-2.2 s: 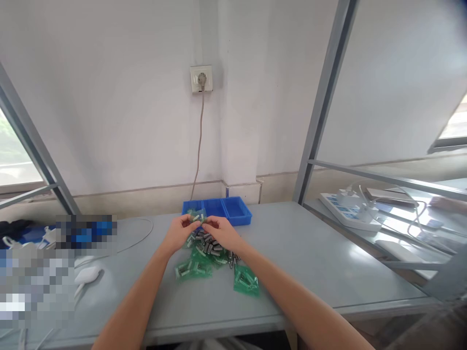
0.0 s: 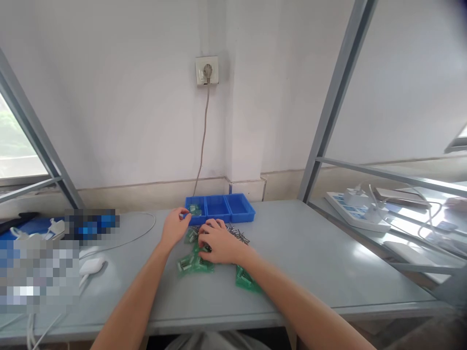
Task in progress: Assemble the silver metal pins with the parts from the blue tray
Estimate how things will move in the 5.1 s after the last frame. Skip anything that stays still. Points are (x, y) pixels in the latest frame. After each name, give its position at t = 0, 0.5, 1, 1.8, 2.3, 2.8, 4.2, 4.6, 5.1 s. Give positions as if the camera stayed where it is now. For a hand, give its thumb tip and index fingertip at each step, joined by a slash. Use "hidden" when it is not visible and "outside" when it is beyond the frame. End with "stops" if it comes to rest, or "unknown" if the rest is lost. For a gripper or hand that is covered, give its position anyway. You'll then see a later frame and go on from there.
green plastic bag of pins: (201, 247) (199, 241) (204, 229) (203, 218) (204, 218) (203, 217) (195, 209) stops
left hand: (189, 214)/(189, 214) (195, 215)/(195, 224) (203, 230)/(200, 234) (201, 218)/(201, 225) (201, 215)/(197, 225) (202, 218)/(200, 224) (183, 207)/(183, 213) (184, 221)/(183, 225) (189, 226)/(187, 231)
right hand: (201, 256)/(204, 250) (205, 236)/(206, 241) (209, 219)/(208, 223) (205, 221)/(208, 225) (205, 218)/(208, 225) (208, 216)/(208, 217) (211, 210)/(209, 213) (198, 255)/(198, 248) (194, 261)/(195, 252)

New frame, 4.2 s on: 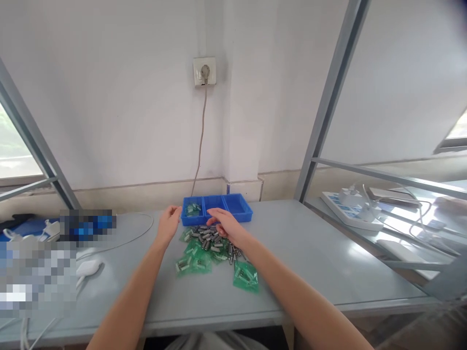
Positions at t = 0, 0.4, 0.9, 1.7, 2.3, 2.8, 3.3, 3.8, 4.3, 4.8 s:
green plastic bag of pins: (195, 252) (195, 252) (196, 252) (199, 225) (199, 219) (199, 216) (200, 214) (201, 217) (194, 209) (194, 209)
left hand: (182, 207)/(181, 214) (182, 222)/(181, 226) (188, 227)/(185, 232) (201, 221)/(196, 230) (201, 221)/(198, 223) (201, 219)/(198, 222) (200, 216)/(198, 223) (201, 225)/(198, 230) (183, 213)/(186, 205) (187, 221)/(191, 214)
right hand: (209, 210)/(207, 214) (196, 256)/(196, 249) (193, 262)/(193, 253) (205, 219)/(203, 212) (203, 220)/(203, 223) (202, 220)/(202, 222) (202, 221)/(209, 227) (202, 222)/(209, 229) (201, 228)/(200, 229) (197, 278)/(191, 257)

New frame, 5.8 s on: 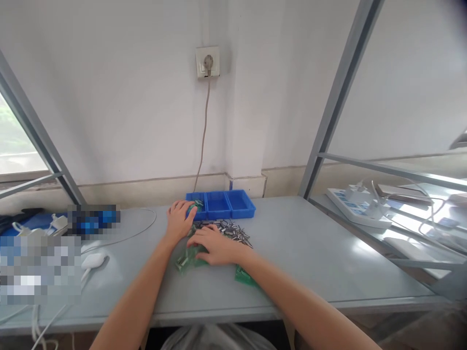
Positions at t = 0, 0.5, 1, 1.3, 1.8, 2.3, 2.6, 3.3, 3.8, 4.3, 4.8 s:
green plastic bag of pins: (197, 254) (198, 229) (201, 210) (202, 207) (202, 206) (203, 207) (202, 208) (200, 204) (202, 213) (196, 203) (196, 203)
left hand: (195, 208)/(195, 204) (190, 204)/(194, 209) (204, 215)/(197, 223) (201, 211)/(197, 219) (201, 212)/(197, 219) (202, 214)/(198, 220) (203, 214)/(199, 219) (200, 210)/(194, 214) (197, 211)/(200, 215) (193, 206)/(193, 197) (201, 219)/(199, 209)
right hand: (198, 258)/(189, 252) (202, 219)/(202, 217) (208, 210)/(209, 207) (204, 213)/(205, 218) (205, 213)/(208, 222) (206, 213)/(210, 222) (206, 213)/(206, 212) (207, 211)/(206, 212) (211, 209)/(212, 215) (218, 203)/(218, 202) (212, 224)/(215, 226)

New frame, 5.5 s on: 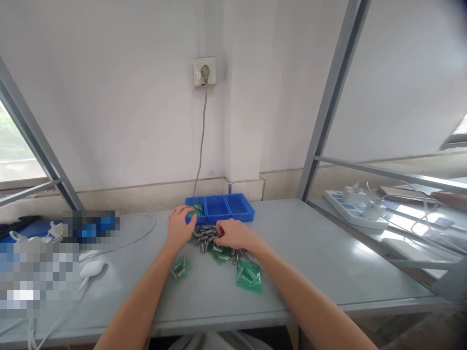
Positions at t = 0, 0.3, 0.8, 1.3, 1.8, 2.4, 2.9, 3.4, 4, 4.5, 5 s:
silver metal pin: hidden (215, 229) (210, 218) (206, 217) (205, 217) hidden hidden hidden hidden hidden hidden
left hand: (195, 215)/(195, 213) (201, 219)/(201, 215) (210, 224)/(211, 221) (204, 221)/(204, 219) (205, 222)/(204, 220) (202, 222)/(202, 216) stops
right hand: (219, 241)/(223, 238) (214, 232)/(220, 229) (211, 214)/(215, 221) (206, 221)/(208, 218) (209, 219)/(208, 217) (214, 204)/(211, 204) stops

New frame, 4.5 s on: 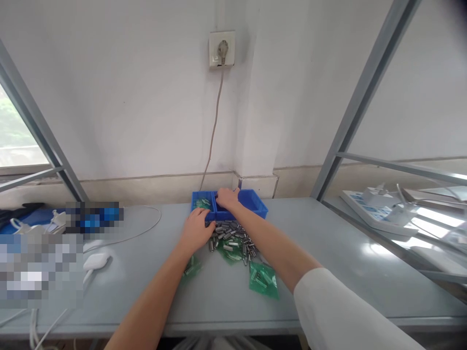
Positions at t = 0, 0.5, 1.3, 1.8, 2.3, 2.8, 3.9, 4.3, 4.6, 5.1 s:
green plastic bag of pins: (192, 267) (192, 267) (192, 267) (192, 267) (192, 267) (193, 263) (211, 213) (210, 213) (210, 221) (205, 206)
left hand: (214, 221)/(212, 211) (213, 221)/(211, 211) (213, 221)/(211, 211) (213, 221)/(212, 211) (184, 201)/(186, 201) (189, 200)/(191, 203) (217, 217)/(214, 220) (216, 216)/(210, 221) (218, 221)/(209, 227) (181, 197)/(186, 203)
right hand: (220, 198)/(220, 199) (220, 200)/(220, 200) (221, 198)/(220, 199) (222, 198)/(221, 198) (195, 259)/(191, 250) (196, 254)/(196, 262) (216, 220)/(219, 224) (218, 216)/(218, 221) (217, 219)/(216, 220) (218, 209)/(217, 214)

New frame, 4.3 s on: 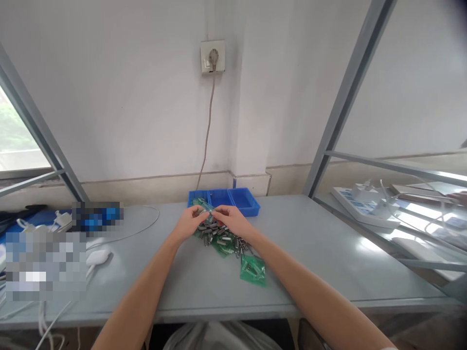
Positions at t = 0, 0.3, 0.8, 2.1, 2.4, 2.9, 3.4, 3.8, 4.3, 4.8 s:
green plastic bag of pins: hidden hidden hidden hidden (224, 242) (222, 237) (222, 222) (217, 218) (211, 208) (209, 208)
left hand: (210, 213)/(205, 218) (211, 217)/(204, 224) (177, 196)/(182, 202) (203, 211)/(203, 212) (217, 245)/(220, 239) (213, 244)/(212, 241) (219, 246)/(216, 239) (217, 224)/(213, 221) (213, 217)/(207, 223) (213, 217)/(207, 223)
right hand: (211, 213)/(212, 218) (210, 215)/(210, 216) (212, 206)/(211, 211) (232, 249)/(229, 246) (234, 248)/(229, 249) (229, 236)/(225, 237) (225, 211)/(225, 212) (220, 209)/(223, 209) (215, 215)/(216, 214) (213, 216)/(218, 221)

